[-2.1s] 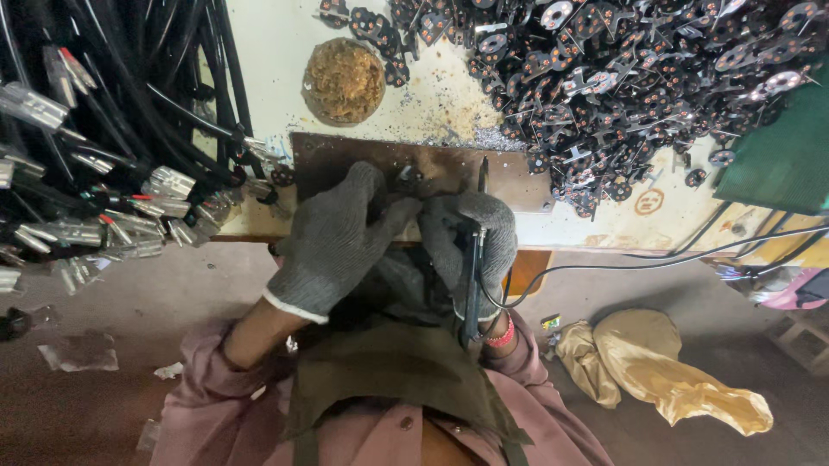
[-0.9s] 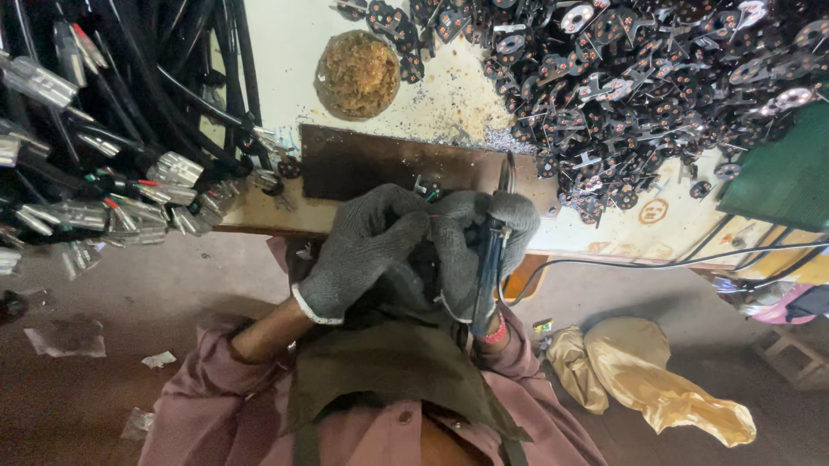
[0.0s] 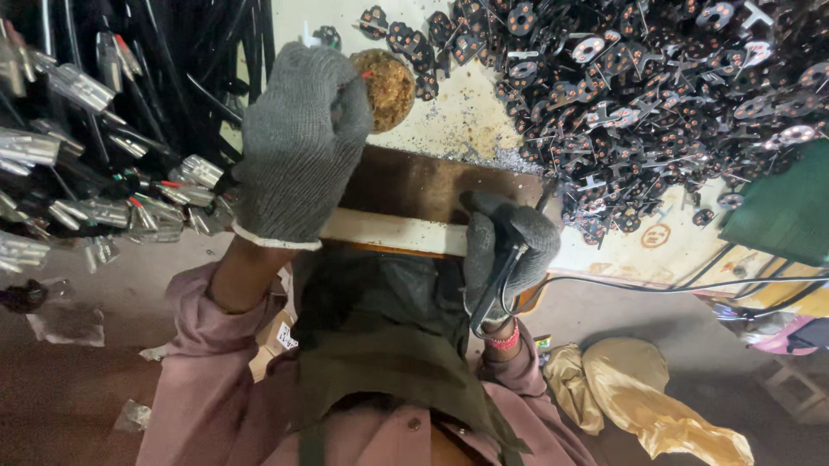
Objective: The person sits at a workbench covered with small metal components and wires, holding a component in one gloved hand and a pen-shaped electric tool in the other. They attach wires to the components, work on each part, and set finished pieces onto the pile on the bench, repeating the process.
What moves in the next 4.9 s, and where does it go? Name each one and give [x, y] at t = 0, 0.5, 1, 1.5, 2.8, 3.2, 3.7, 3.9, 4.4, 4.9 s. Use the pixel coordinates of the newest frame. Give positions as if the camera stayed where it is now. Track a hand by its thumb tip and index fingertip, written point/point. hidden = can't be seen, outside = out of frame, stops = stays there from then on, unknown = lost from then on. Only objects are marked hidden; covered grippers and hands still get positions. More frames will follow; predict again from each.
soldering iron: [509, 261] [470, 253] [479, 249] [483, 241] [483, 283] [475, 255] [488, 243] [483, 287] [472, 287] [481, 283]
black cable with red and green wires: [364, 76] [437, 241] [436, 205] [436, 197] [435, 201] [435, 203] [330, 232] [284, 245] [299, 248] [293, 253]
round black component with metal tab: [323, 39] [431, 203] [438, 191] [440, 189] [438, 194] stops
left hand: [356, 78]/[349, 78] [424, 242]/[420, 230] [421, 214]/[416, 203] [427, 204]/[423, 194] [424, 210]/[421, 198] [429, 206]/[424, 194] [430, 206]/[425, 190] [430, 204]/[423, 193] [433, 216]/[427, 203] [432, 211]/[430, 199]
right hand: [477, 225]/[513, 221] [442, 230]/[452, 212] [451, 208]/[465, 195] [437, 210]/[458, 185] [471, 266]/[468, 251] [434, 220]/[470, 209] [459, 233]/[472, 212] [466, 260]/[467, 249] [451, 265]/[454, 252] [451, 265]/[458, 252]

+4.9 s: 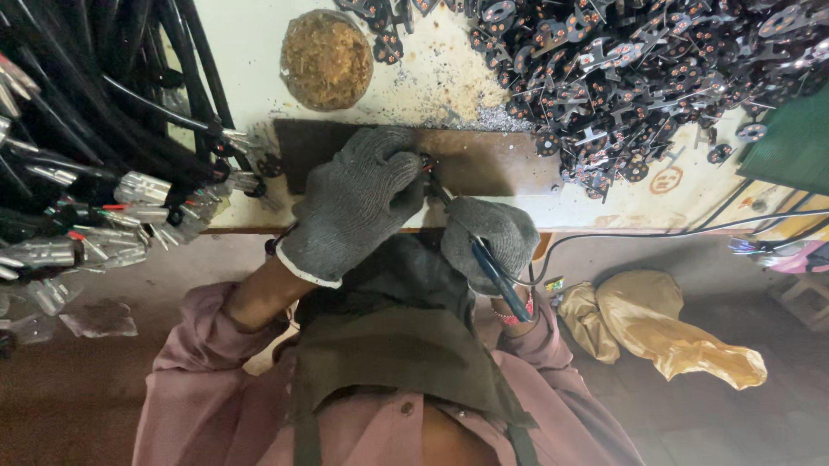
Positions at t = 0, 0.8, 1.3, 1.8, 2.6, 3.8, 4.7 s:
soldering iron: [479, 249] [479, 249] [473, 250] [479, 248] [536, 264] [448, 235] [548, 287]
black cable with red and green wires: [275, 245] [275, 241] [274, 242] [275, 241] [266, 242] [246, 253] [288, 238]
round black component with metal tab: [426, 163] [429, 164] [429, 166] [428, 163] [418, 159] [384, 161] [432, 175]
left hand: [417, 180]/[413, 168] [417, 187]/[410, 169] [415, 190]/[411, 168] [421, 187]/[411, 168] [405, 172]/[397, 158] [375, 168]/[364, 168] [423, 184]/[418, 173]
right hand: [446, 233]/[451, 219] [446, 231]/[456, 214] [443, 224]/[456, 212] [445, 227]/[458, 214] [495, 254]/[509, 225] [448, 209]/[440, 178] [487, 223]/[510, 218]

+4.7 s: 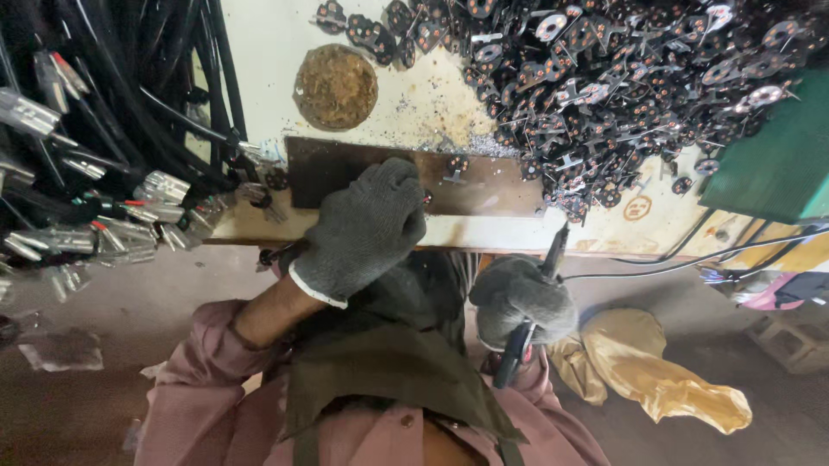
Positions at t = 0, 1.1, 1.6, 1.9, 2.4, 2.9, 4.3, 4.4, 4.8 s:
soldering iron: [534, 304] [475, 245] [492, 237] [503, 232] [497, 239] [495, 239] [505, 238] [503, 229] [499, 233]
black cable with red and green wires: [288, 252] [365, 215] hidden hidden hidden hidden hidden hidden hidden
black cable with red and green wires: hidden hidden hidden hidden outside [249, 66] stops
left hand: [418, 207]/[414, 196] [367, 233]/[360, 207] [562, 309]/[595, 267] [118, 29]/outside [195, 33]/[174, 16] [178, 70]/[142, 48] [256, 310]/[261, 282] [210, 329]/[222, 297] [92, 374]/[128, 333]
right hand: [477, 244]/[499, 239] [445, 201]/[478, 190] [486, 202]/[506, 193] [484, 188]/[493, 179] [479, 190]/[493, 178] [477, 190]/[486, 169] [490, 195]/[508, 187] [487, 196]/[508, 187] [477, 194]/[497, 183]

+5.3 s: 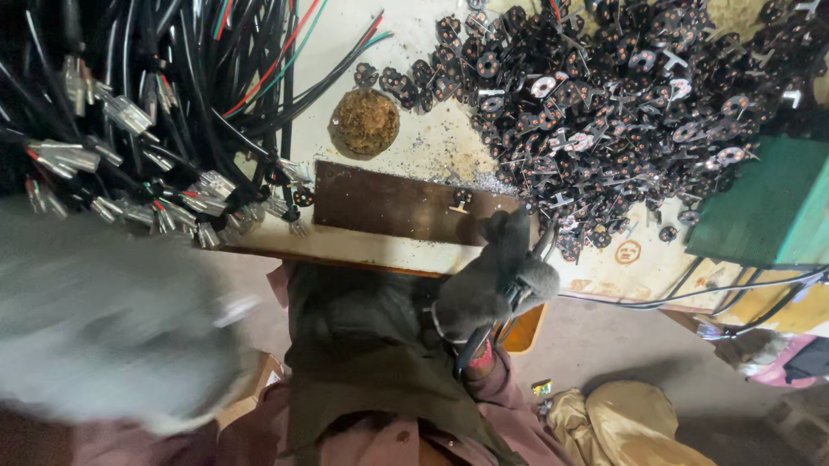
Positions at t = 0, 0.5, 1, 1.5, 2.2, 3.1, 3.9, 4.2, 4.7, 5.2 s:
soldering iron: [510, 300] [519, 329] [537, 308] [487, 276] [492, 285] [487, 305] [492, 280] [489, 285] [497, 274] [480, 266]
round black component with metal tab: [461, 199] [461, 199] [461, 199] [461, 199] [461, 199] [461, 199] [461, 199] [461, 199] [461, 199] [447, 209]
black cable with red and green wires: hidden [398, 238] [421, 248] [421, 253] [422, 254] [419, 280] [426, 264] [427, 257] [408, 238] [386, 217]
left hand: [203, 273]/[241, 259] [359, 261]/[371, 260] [406, 260]/[400, 257] [408, 264]/[412, 246] [413, 264]/[411, 247] [403, 277]/[408, 269] [410, 276]/[412, 261] [413, 269]/[416, 261] [360, 185]/[348, 182] [378, 215]/[369, 206]
right hand: [487, 286]/[517, 261] [519, 279]/[532, 281] [490, 247]/[478, 262] [431, 259]/[467, 237] [431, 265]/[472, 245] [486, 283]/[470, 274] [437, 278]/[475, 242] [434, 265]/[471, 239] [463, 231]/[499, 227] [442, 230]/[471, 221]

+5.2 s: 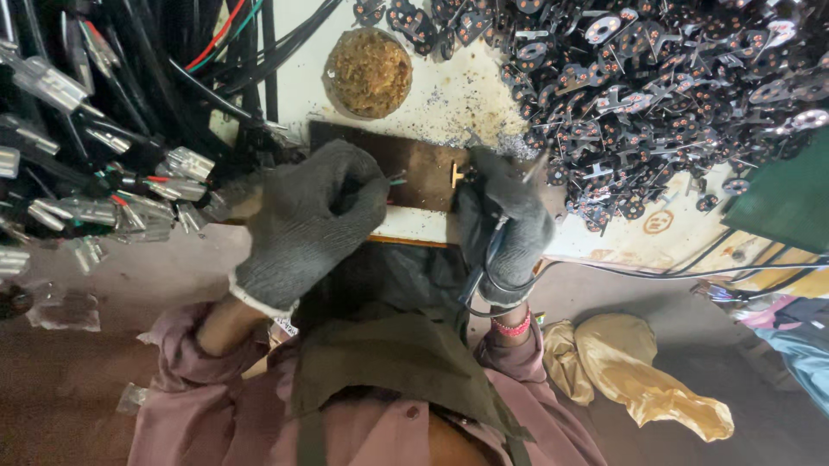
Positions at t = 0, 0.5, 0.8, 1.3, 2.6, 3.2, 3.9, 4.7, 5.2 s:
soldering iron: [496, 236] [486, 271] [484, 264] [471, 268] [477, 264] [475, 263] [475, 263] [549, 316] [491, 243]
round black component with metal tab: [464, 173] [438, 178] [437, 177] [437, 177] [437, 173] [437, 174] [436, 175] [430, 190] [437, 194]
black cable with red and green wires: [392, 181] [286, 239] [287, 239] [291, 242] [290, 239] [290, 240] [292, 240] [282, 240] [291, 237]
left hand: [383, 179]/[373, 168] [425, 196]/[422, 187] [424, 195]/[417, 191] [429, 204]/[424, 196] [425, 212]/[426, 192] [427, 206]/[428, 190] [425, 212]/[423, 196] [425, 205]/[419, 202] [432, 214]/[418, 206]
right hand: [455, 192]/[490, 186] [465, 239]/[473, 227] [460, 249]/[472, 232] [443, 243]/[462, 234] [453, 246]/[468, 234] [450, 245]/[462, 235] [455, 250]/[463, 234] [508, 240]/[492, 235] [470, 219]/[467, 194]

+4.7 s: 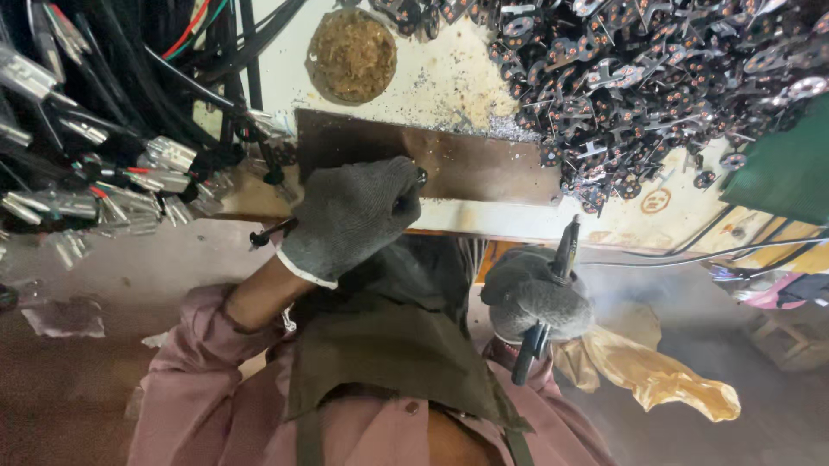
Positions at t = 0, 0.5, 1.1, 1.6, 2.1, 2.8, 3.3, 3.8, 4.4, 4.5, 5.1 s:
soldering iron: [547, 300] [486, 230] [470, 231] [491, 234] [500, 230] [501, 241] [496, 231] [495, 226] [502, 238] [512, 248] [485, 237]
round black component with metal tab: [421, 176] [429, 181] [406, 170] [427, 157] [417, 158] [426, 189] [413, 166] [405, 150] [415, 159] [345, 111] [397, 161]
black cable with red and green wires: [273, 232] [282, 230] [395, 175] [419, 194] [416, 175] [428, 203] [429, 199] [425, 192] [434, 200] [380, 153] [412, 202]
left hand: [417, 192]/[411, 189] [425, 201]/[411, 193] [397, 181]/[391, 176] [411, 203]/[421, 171] [414, 208]/[419, 195] [415, 217]/[423, 216] [412, 207]/[414, 199] [412, 197]/[411, 186] [408, 196]/[408, 189] [368, 157]/[362, 151] [399, 204]/[397, 196]
right hand: [503, 225]/[488, 221] [465, 206]/[461, 181] [459, 201]/[463, 191] [482, 224]/[488, 188] [439, 217]/[483, 187] [452, 218]/[500, 185] [465, 214]/[488, 189] [448, 196]/[464, 168] [466, 207]/[505, 188] [466, 209]/[497, 196] [446, 199]/[473, 191]

